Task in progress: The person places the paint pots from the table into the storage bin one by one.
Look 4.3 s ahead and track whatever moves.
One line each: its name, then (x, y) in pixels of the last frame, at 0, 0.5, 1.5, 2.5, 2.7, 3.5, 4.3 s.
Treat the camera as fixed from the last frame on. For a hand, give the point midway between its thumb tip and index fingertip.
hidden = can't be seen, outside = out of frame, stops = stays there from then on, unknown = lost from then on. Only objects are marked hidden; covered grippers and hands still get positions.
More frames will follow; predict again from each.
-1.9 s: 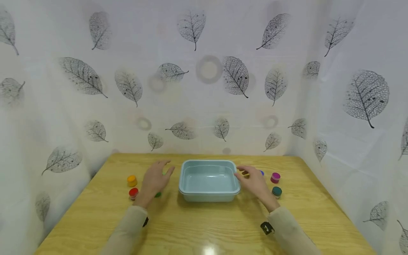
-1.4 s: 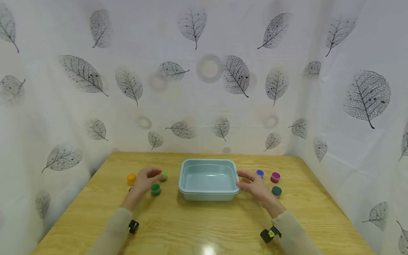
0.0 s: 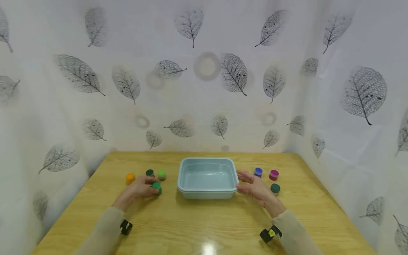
green paint pot: (157, 188) (158, 184) (173, 168) (195, 164) (200, 165) (214, 172) (220, 175)
left hand: (158, 188) (161, 182) (175, 167) (196, 163) (201, 165) (216, 172) (220, 175)

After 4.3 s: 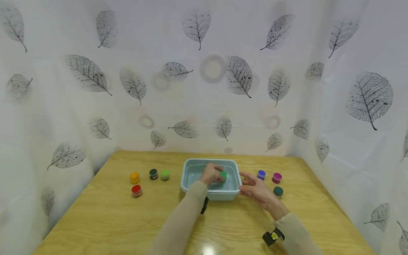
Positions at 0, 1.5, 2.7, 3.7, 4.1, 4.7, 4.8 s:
left hand: (223, 176) (224, 174) (201, 157) (171, 164) (166, 169) (169, 173) (169, 174)

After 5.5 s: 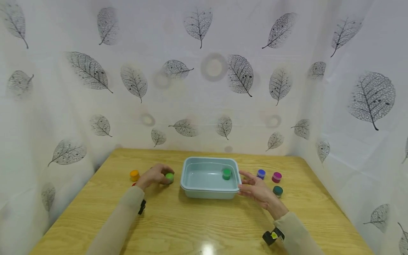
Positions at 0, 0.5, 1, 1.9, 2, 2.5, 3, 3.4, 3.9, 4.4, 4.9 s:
lime green paint pot: (169, 178) (172, 171) (179, 162) (199, 165) (200, 165) (209, 172) (217, 176) (219, 178) (222, 181) stops
left hand: (171, 178) (174, 171) (181, 161) (200, 164) (201, 166) (211, 173) (219, 178) (221, 180) (223, 183) stops

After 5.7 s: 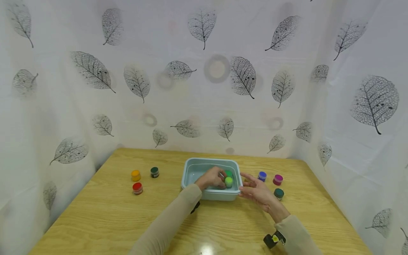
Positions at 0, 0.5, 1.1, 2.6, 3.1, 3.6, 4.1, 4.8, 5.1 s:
red paint pot: (137, 188) (137, 188) (137, 188) (137, 188) (137, 188) (137, 188) (138, 188) (143, 185) (146, 183)
left hand: (226, 183) (222, 175) (215, 170) (170, 172) (151, 176) (141, 182) (140, 189) (143, 188) (147, 185)

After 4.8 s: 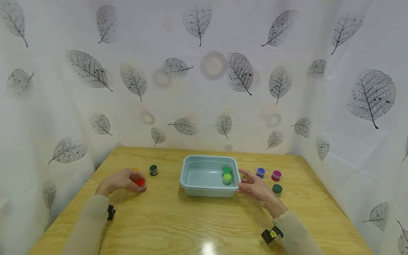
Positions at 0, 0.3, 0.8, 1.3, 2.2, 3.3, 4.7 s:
red paint pot: (142, 183) (145, 181) (150, 173) (159, 168) (175, 164) (192, 165) (211, 170)
left hand: (142, 186) (146, 183) (152, 174) (162, 168) (177, 164) (194, 165) (214, 171)

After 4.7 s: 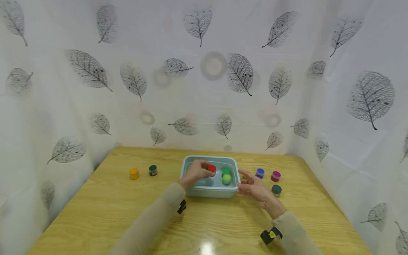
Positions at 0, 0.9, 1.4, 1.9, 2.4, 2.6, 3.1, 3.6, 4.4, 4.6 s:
left hand: (213, 171) (218, 174) (216, 174) (216, 175) (215, 174) (215, 173) (214, 168) (206, 161) (184, 158) (177, 160)

